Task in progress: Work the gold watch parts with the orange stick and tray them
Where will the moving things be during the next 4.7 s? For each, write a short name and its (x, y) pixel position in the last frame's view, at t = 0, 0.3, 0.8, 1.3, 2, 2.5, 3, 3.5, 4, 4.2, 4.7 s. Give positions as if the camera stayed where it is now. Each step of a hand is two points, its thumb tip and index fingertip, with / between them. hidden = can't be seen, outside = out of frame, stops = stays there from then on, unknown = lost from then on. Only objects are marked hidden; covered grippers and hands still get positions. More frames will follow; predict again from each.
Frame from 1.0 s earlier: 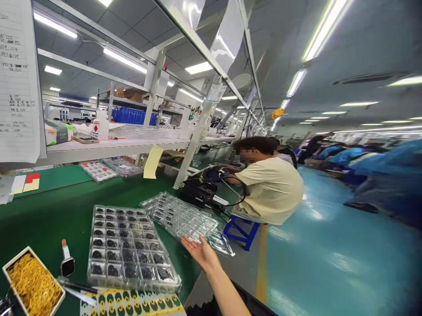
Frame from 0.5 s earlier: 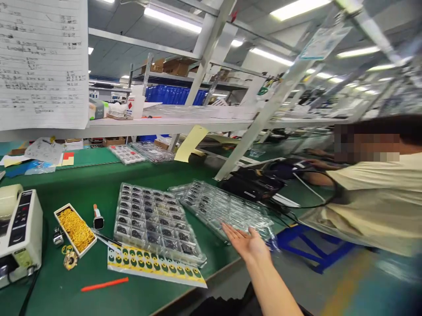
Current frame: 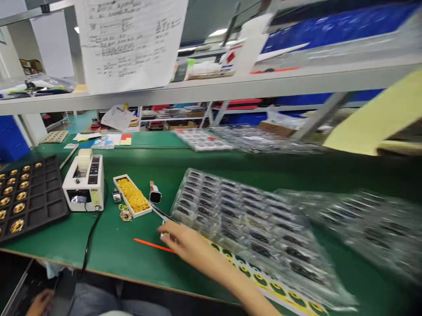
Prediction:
orange stick: (155, 246) (146, 246) (160, 237) (158, 209) (140, 224) (133, 227) (142, 235) (163, 267) stops
round gold watch part: (126, 215) (126, 215) (126, 215) (128, 217) (127, 232) (124, 238) (124, 238) hidden hidden hidden hidden
metal tweezers: (162, 216) (162, 216) (162, 216) (162, 216) (162, 216) (162, 216) (162, 216) (162, 213) (245, 242) (243, 249) (223, 243)
small yellow ring: (124, 209) (124, 209) (124, 209) (126, 213) (129, 220) (129, 215) (129, 211) stops
left hand: (69, 295)/(64, 300) (48, 309)/(54, 308) (112, 237)/(115, 229) (128, 228)/(129, 211) (124, 236)/(127, 226) (119, 242)/(128, 230) (124, 248)/(122, 230) (139, 251)/(144, 237) (173, 256)/(180, 241) (175, 257)/(183, 243) (175, 260)/(184, 245)
right hand: (168, 237)/(162, 234) (158, 252)/(145, 247) (151, 235)/(150, 246) (149, 203)/(147, 215) (138, 218)/(132, 222) (135, 225)/(128, 216) (145, 229)/(141, 228) (170, 221)/(170, 225) (234, 238)/(237, 244) (229, 245)/(229, 255) (204, 235)/(199, 237)

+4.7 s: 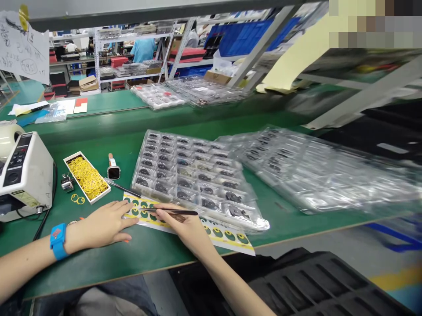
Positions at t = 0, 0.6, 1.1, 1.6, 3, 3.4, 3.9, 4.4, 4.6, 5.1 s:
metal tweezers: (171, 212) (169, 210) (172, 210) (177, 203) (152, 202) (99, 208) (94, 211) stops
left hand: (130, 241)/(139, 220) (131, 242)/(139, 222) (131, 242)/(138, 220) (131, 242)/(138, 220) (121, 239)/(129, 214) (76, 253)/(75, 222) (76, 242)/(80, 226) (77, 242)/(80, 228) stops
right hand: (155, 209)/(151, 208) (154, 209)/(150, 208) (157, 207)/(156, 210) (160, 199)/(158, 206) (155, 201)/(151, 202) (88, 212)/(93, 211) (83, 215)/(90, 219) stops

